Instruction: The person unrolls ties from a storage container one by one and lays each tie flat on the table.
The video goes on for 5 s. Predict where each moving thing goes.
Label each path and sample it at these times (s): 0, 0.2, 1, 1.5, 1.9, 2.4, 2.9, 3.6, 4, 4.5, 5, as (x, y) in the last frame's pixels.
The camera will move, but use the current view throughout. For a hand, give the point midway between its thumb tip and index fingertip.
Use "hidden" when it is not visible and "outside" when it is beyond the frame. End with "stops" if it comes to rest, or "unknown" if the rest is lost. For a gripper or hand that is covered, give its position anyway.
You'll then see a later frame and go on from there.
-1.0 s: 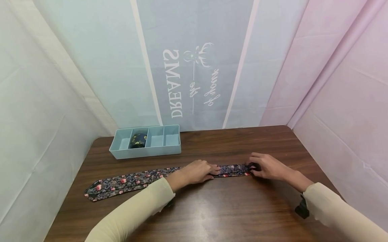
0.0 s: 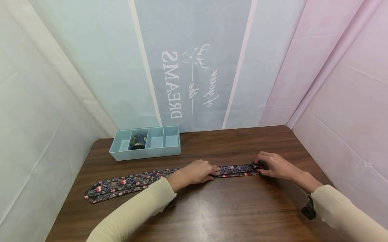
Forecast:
dark tie with pink flowers: (171, 172) (172, 172) (174, 172) (175, 172) (174, 172) (174, 173) (174, 172) (173, 172) (175, 174) (183, 177) (181, 176)
left hand: (221, 177) (225, 177) (233, 177) (232, 177) (231, 177) (231, 177) (230, 177) (220, 178) (211, 178) (186, 172) (155, 172)
right hand: (260, 169) (258, 167) (259, 169) (262, 169) (263, 169) (263, 170) (267, 170) (272, 168) stops

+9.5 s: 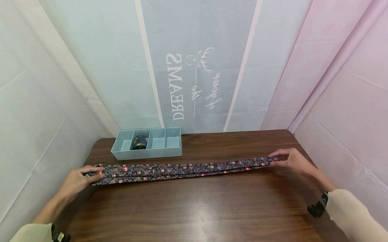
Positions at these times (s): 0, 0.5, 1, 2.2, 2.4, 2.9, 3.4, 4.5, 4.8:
left hand: (105, 174) (108, 168) (108, 168) (109, 167) (108, 168) (108, 165) (110, 149) (128, 141) (129, 141)
right hand: (274, 162) (273, 155) (274, 155) (270, 159) (270, 159) (269, 155) (261, 147) (228, 138) (217, 139)

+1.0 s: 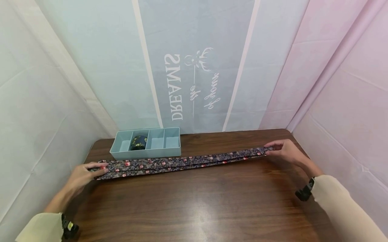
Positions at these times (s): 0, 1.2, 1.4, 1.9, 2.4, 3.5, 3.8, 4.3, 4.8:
left hand: (109, 169) (110, 168) (110, 169) (109, 166) (111, 150) (129, 142) (129, 142) stops
right hand: (270, 151) (266, 156) (266, 156) (265, 152) (257, 145) (226, 137) (215, 138) (195, 141) (175, 142)

